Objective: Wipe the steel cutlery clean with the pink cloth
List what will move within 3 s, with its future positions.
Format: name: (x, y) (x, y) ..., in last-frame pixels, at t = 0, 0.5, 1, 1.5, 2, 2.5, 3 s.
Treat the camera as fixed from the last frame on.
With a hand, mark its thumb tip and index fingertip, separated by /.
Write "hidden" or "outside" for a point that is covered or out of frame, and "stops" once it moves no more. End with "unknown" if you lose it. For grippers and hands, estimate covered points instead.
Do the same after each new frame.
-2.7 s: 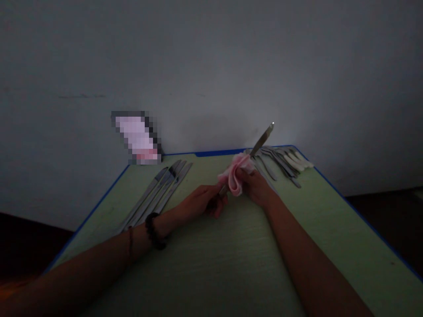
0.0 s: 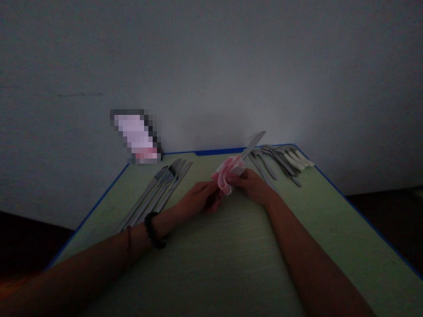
left hand: (221, 182)/(220, 199) (218, 180)/(218, 196) (223, 187)/(221, 205) (220, 184)/(219, 200) (221, 185)/(221, 203) (222, 185)/(224, 206) (226, 190)/(222, 203)

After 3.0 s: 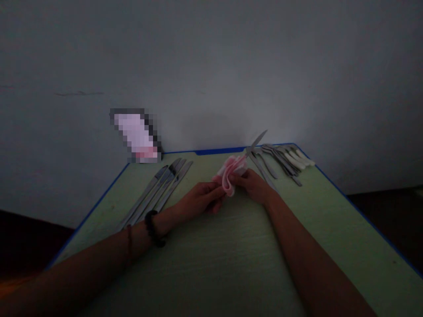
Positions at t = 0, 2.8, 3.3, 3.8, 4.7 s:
pink and white cloth: (230, 174) hidden (242, 163) stops
steel table knife: (239, 162) (234, 174) (236, 175) (234, 175) (231, 178)
left hand: (226, 189)/(222, 203) (224, 187)/(215, 206) (230, 196)/(232, 207) (222, 183)/(225, 199) (227, 190)/(224, 200)

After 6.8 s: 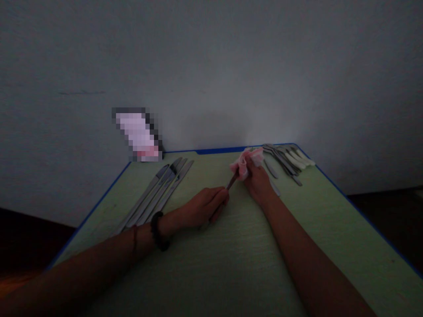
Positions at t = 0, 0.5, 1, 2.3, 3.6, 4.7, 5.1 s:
pink and white cloth: (247, 162) (253, 161) (240, 166) (251, 162) (221, 180) (219, 188) (219, 188)
steel table knife: (230, 184) (230, 187) (228, 185) (225, 180) (200, 165) (201, 161) (201, 162)
left hand: (229, 191)/(224, 210) (228, 193)/(225, 211) (228, 190)/(226, 208) (224, 186)/(221, 203) (215, 171)/(219, 169) (219, 176)/(218, 174) (220, 178)/(218, 175)
right hand: (247, 156)/(240, 161) (253, 153)/(249, 157) (239, 162)/(233, 167) (246, 158)/(246, 155) (220, 178)/(219, 170) (221, 177)/(216, 175) (220, 177)/(216, 174)

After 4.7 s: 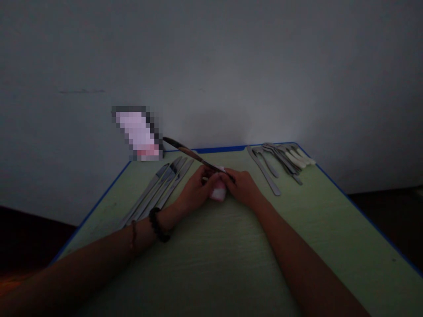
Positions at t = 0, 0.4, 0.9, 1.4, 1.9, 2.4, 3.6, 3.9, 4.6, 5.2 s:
pink and white cloth: (219, 187) (219, 187) (221, 189) (221, 190) (221, 190) (221, 190) (219, 189) (216, 185) (224, 163) (228, 163)
steel table knife: (201, 160) (201, 161) (239, 152) (240, 164) (241, 174) (247, 174) (260, 171) stops
steel table knife: (177, 182) (177, 182) (177, 182) (177, 182) (177, 182) (177, 182) (177, 182) (177, 182) (198, 190) (208, 181)
left hand: (219, 175)/(218, 173) (220, 177)/(218, 174) (220, 182)/(222, 176) (221, 183)/(222, 177) (221, 183)/(223, 177) (221, 184)/(222, 177) (216, 178)/(215, 176) (196, 173)/(198, 170) (182, 201)/(187, 204) (211, 180)/(209, 188)
right hand: (221, 176)/(216, 174) (220, 176)/(216, 173) (246, 163)/(243, 151) (243, 168)/(241, 161) (246, 174)/(246, 174) (249, 175)/(253, 174) (235, 166)/(235, 166) (222, 170)/(223, 170) (239, 159)/(238, 156) (231, 170)/(229, 161)

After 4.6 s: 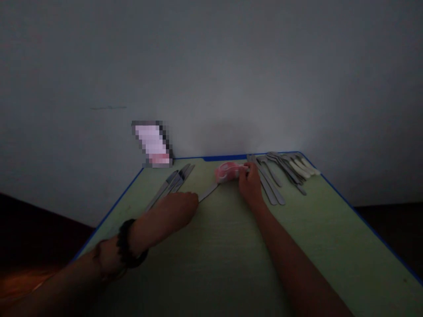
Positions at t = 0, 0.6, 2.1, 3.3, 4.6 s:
pink and white cloth: (229, 172) (233, 172) (235, 173) (246, 174) (232, 181)
steel table knife: (204, 196) (214, 189) (224, 179) (240, 190) (239, 172)
left hand: (189, 207)/(193, 210) (217, 188)/(215, 195) (222, 188)/(223, 190) (225, 223)/(233, 207) (226, 204)/(222, 212)
right hand: (244, 168)/(243, 165) (235, 178)/(234, 169) (250, 167)/(237, 165) (253, 163)/(242, 163) (231, 172)/(222, 175)

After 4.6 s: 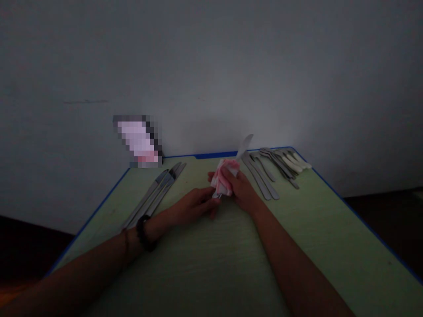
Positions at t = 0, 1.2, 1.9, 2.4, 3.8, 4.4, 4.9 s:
pink and white cloth: (225, 178) (219, 181) (216, 183) stops
steel table knife: (232, 168) (226, 166) (218, 168) (218, 169) (212, 171) (213, 171) (216, 167)
right hand: (223, 168)/(215, 172) (220, 167)/(213, 180) (209, 176)/(210, 176) (215, 175)/(210, 178) (212, 178)/(210, 181) (212, 178)/(211, 182) (213, 174)/(212, 180)

